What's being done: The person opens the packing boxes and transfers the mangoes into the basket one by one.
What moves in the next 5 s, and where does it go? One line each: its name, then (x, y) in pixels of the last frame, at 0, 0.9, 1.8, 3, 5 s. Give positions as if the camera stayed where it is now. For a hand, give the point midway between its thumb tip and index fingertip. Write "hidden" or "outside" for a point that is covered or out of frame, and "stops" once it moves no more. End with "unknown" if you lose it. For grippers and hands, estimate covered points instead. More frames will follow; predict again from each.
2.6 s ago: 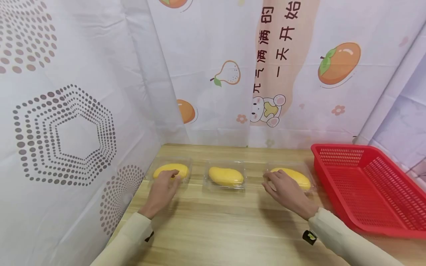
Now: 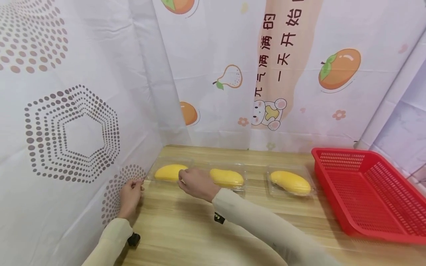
left hand: (137, 184) (142, 186) (147, 184) (144, 187) unknown
right hand: (177, 183) (159, 182) (154, 189) (145, 190) (145, 178)

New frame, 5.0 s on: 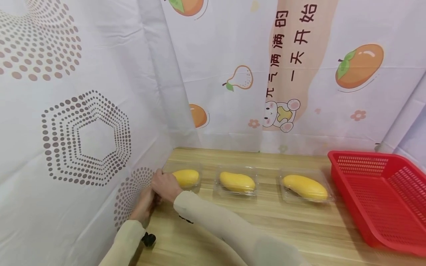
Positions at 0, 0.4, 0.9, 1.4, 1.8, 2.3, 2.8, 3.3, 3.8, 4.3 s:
right hand: (156, 181) (158, 186) (174, 187) (182, 189) (181, 189) (181, 187) (180, 186) (182, 179) (185, 173) (192, 166)

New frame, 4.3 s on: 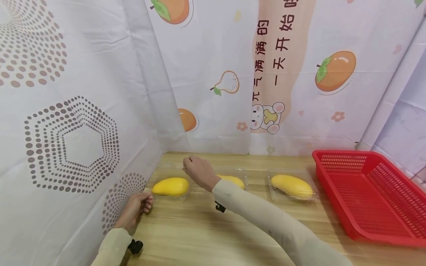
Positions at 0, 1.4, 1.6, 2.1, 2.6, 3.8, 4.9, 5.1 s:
right hand: (182, 169) (196, 166) (197, 168) (197, 172) (196, 172) (194, 177) (186, 180) (179, 185)

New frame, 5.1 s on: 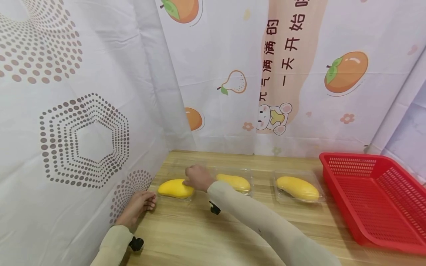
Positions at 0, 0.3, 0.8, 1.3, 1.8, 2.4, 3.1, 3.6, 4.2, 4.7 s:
yellow mango: (176, 188) (176, 188) (176, 188) (176, 188) (176, 187) (176, 186) (179, 180) (182, 177) (188, 176) (193, 175)
right hand: (184, 183) (181, 192) (180, 192) (180, 194) (181, 195) (181, 191) (185, 186) (189, 183) (194, 181) (200, 180)

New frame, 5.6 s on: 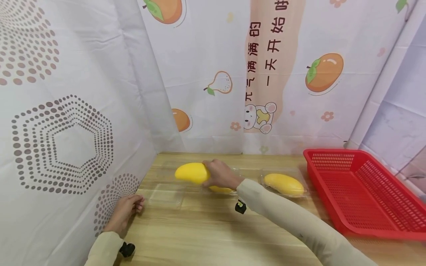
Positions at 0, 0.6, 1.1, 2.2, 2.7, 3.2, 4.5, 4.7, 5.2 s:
yellow mango: (193, 173) (200, 172) (206, 170) (222, 168) (230, 166) (239, 164) (269, 160) (274, 159) (287, 157)
right hand: (199, 176) (206, 175) (213, 173) (229, 171) (237, 170) (246, 169) (276, 167) (281, 166) (294, 166)

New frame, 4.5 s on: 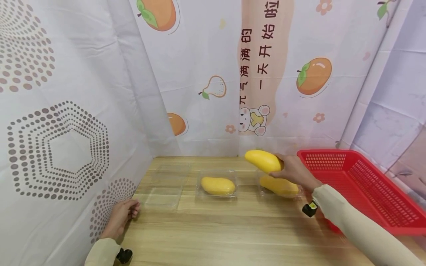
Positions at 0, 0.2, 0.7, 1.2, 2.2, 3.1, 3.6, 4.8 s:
yellow mango: (264, 161) (268, 160) (281, 158) (292, 157) (316, 161) (325, 172) (327, 178) (328, 180)
right hand: (270, 168) (275, 167) (288, 166) (299, 165) (323, 169) (334, 185) (335, 188) (335, 191)

